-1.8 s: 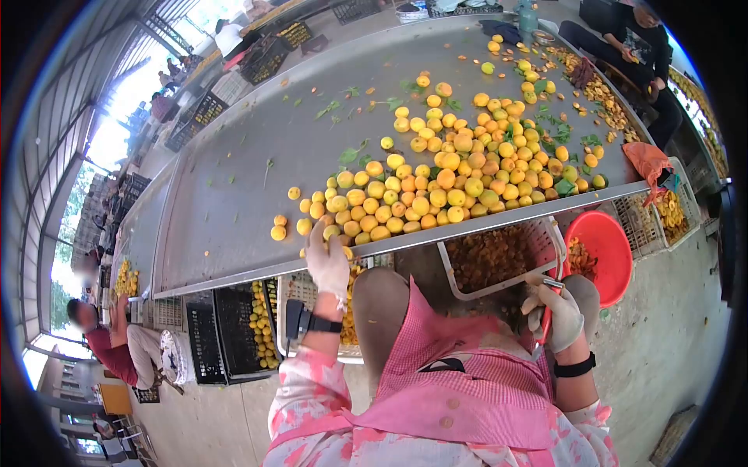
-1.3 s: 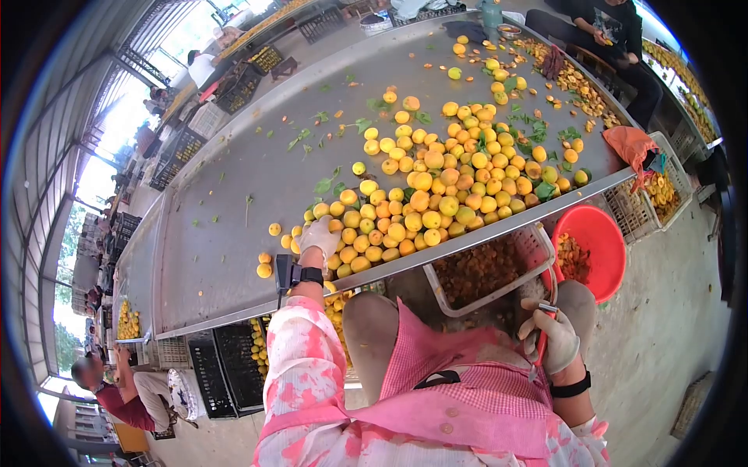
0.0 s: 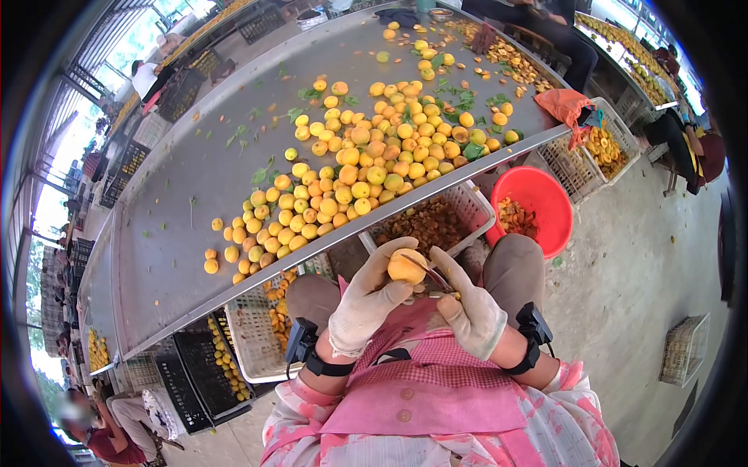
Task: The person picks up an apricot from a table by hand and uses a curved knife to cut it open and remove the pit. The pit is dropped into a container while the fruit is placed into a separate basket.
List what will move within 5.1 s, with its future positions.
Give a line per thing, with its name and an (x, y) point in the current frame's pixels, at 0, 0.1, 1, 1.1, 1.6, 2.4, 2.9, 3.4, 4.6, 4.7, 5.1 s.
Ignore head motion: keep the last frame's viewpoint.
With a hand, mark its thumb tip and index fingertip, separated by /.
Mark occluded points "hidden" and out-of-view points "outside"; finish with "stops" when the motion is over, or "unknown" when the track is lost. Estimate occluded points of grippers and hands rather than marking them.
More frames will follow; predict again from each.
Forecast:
curved knife with red handle: (446, 288) (447, 289) (452, 294) (452, 295) (454, 298) (459, 301) (458, 305) (456, 302) (447, 318) (447, 321) (463, 307)
yellow apricot: (407, 266) (406, 270) (430, 279) (431, 279) (434, 283) (433, 289) (429, 290) (428, 291) (431, 304) stops
left hand: (407, 281)/(411, 242) (410, 286)/(411, 245) (432, 295)/(433, 259) (428, 295)/(437, 263) (442, 307)/(437, 263) (440, 308)/(421, 255) (441, 309)/(419, 262) (442, 312)/(415, 258) (453, 315)/(429, 291) (449, 320)/(428, 294) (428, 322)/(425, 290)
right hand: (438, 301)/(443, 247) (438, 304)/(442, 251) (435, 310)/(446, 247) (437, 311)/(448, 248) (436, 316)/(444, 255) (441, 317)/(442, 264) (440, 322)/(441, 265) (437, 320)/(436, 264) (428, 328)/(421, 281) (427, 333)/(419, 286) (444, 327)/(427, 278)

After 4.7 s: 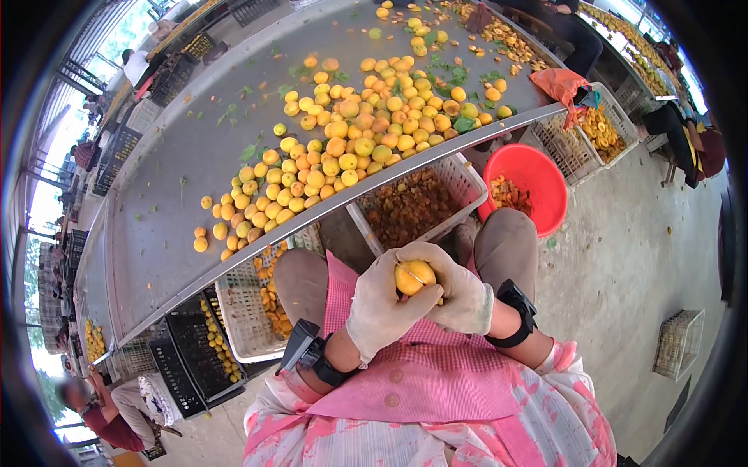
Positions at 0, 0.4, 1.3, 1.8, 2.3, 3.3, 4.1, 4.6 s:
curved knife with red handle: (432, 291) (449, 276) (423, 287) (474, 292) (437, 266) (522, 256) (504, 273) (527, 267)
yellow apricot: (414, 277) (412, 271) (397, 270) (402, 275) (408, 279) (406, 287) (418, 299) (417, 293)
left hand: (435, 290)/(413, 263) (412, 291)/(410, 257) (399, 282)/(404, 265) (412, 287)/(408, 257) (416, 292)/(410, 254) (428, 298)/(418, 279) (444, 307)/(436, 291) (442, 302)/(431, 288)
right hand: (412, 303)/(402, 253) (429, 296)/(411, 244) (413, 303)/(404, 251) (462, 255)/(455, 211) (413, 279)/(416, 234) (493, 251)/(472, 252) (473, 265)/(442, 251) (512, 241)/(489, 227)

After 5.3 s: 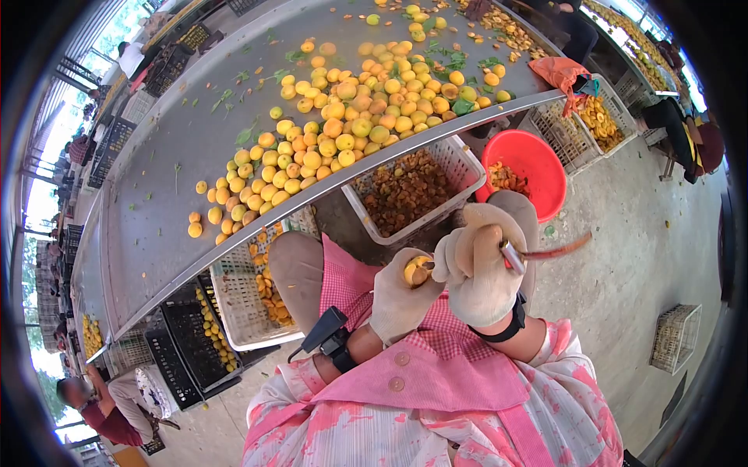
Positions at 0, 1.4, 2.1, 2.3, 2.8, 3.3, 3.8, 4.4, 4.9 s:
curved knife with red handle: (511, 257) (470, 234) (428, 237) (426, 229) (456, 212) (502, 202) (515, 213) (463, 211) (467, 224)
yellow apricot: (417, 271) (414, 257) (396, 246) (381, 236) (252, 247) hidden hidden hidden hidden
orange apricot: hidden hidden hidden hidden hidden (306, 153) (333, 117) (427, 215) (428, 227)
left hand: (445, 274)/(429, 258) (436, 276)/(425, 237) (387, 249)/(396, 225) (370, 230)/(384, 219) (240, 249)/(241, 241) (312, 150)/(302, 143) (348, 124)/(333, 113) (434, 239)/(421, 194) (431, 247)/(423, 200)
right hand: (491, 229)/(462, 210) (438, 231)/(433, 204) (407, 250)/(400, 222) (406, 241)/(393, 222) (444, 208)/(433, 197) (491, 197)/(478, 190) (505, 210)/(490, 201) (446, 205)/(426, 192) (443, 226)/(437, 195)

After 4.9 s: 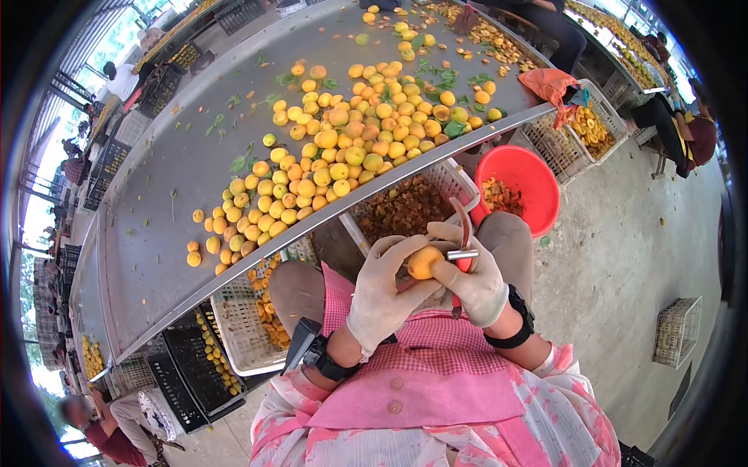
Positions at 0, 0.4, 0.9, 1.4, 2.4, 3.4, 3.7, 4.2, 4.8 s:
curved knife with red handle: (463, 258) (462, 265) (449, 274) (442, 286) (449, 286) (447, 281) (451, 282) stops
orange apricot: (425, 263) (409, 261) (414, 270) (410, 275) (429, 272) stops
left hand: (429, 281)/(420, 237) (409, 276)/(416, 237) (404, 280)/(424, 248) (411, 288)/(424, 259) (443, 294)/(438, 265) (425, 280)/(432, 251) (413, 277)/(426, 252) (439, 292)/(413, 242) (442, 296)/(426, 250)
right hand: (439, 262)/(433, 229) (444, 272)/(439, 237) (451, 280)/(432, 240) (432, 298)/(436, 242) (431, 301)/(443, 237) (428, 295)/(441, 235) (434, 298)/(445, 235) (429, 301)/(439, 242) (429, 302)/(435, 239)

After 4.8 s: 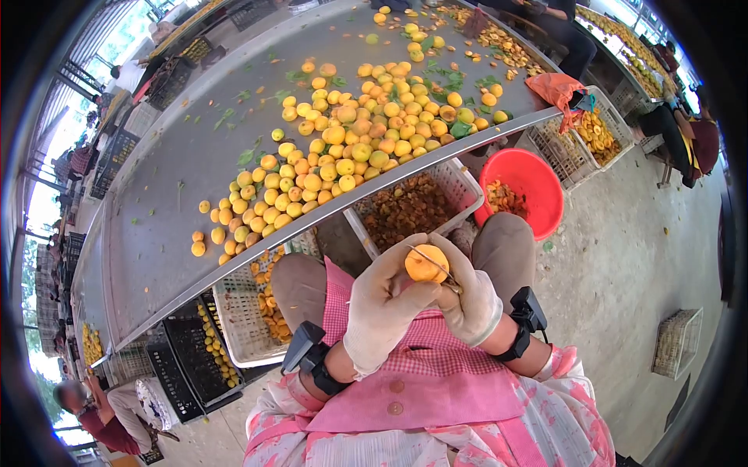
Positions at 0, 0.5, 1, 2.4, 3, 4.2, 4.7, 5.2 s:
curved knife with red handle: (449, 279) (447, 281) (438, 279) hidden (419, 290) (415, 280) (416, 257) (453, 262)
orange apricot: (427, 265) (424, 267) (413, 264) (393, 259) (396, 274) (382, 273) (302, 294) (372, 272)
left hand: (440, 287)/(427, 242) (440, 293)/(427, 246) (427, 284)/(411, 237) (411, 264)/(389, 251) (410, 280)/(402, 269) (390, 280)/(388, 263) (291, 283)/(303, 277) (381, 281)/(379, 252)
right hand: (427, 293)/(436, 232) (427, 297)/(435, 232) (417, 294)/(426, 233) (404, 287)/(403, 243) (405, 300)/(406, 257) (407, 293)/(394, 261) (404, 260)/(387, 247) (438, 258)/(419, 258)

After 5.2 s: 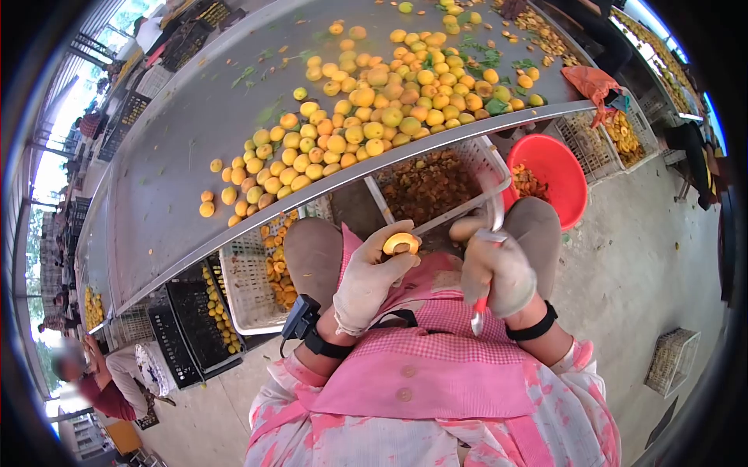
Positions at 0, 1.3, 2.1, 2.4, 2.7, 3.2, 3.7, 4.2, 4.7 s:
curved knife with red handle: (491, 243) (528, 263) (514, 219) (507, 222) (506, 225) (508, 231) (530, 234) (592, 258) (596, 257)
orange apricot: (401, 244) (439, 268) (455, 291) (461, 304) (456, 301) (448, 301) (461, 305) (418, 226) hidden
left hand: (410, 255)/(409, 223) (471, 277)/(455, 259) (474, 301)/(460, 287) (480, 317)/(465, 300) (473, 320)/(466, 299) (452, 300)/(456, 295) (464, 293)/(469, 298) (421, 211)/(429, 217) (435, 280)/(438, 277)
right hand: (476, 237)/(454, 235) (495, 234)/(471, 223) (499, 198)/(472, 207) (494, 207)/(472, 211) (490, 207)/(472, 213) (496, 213)/(471, 217) (519, 210)/(503, 213) (606, 234)/(599, 230) (609, 243)/(606, 263)

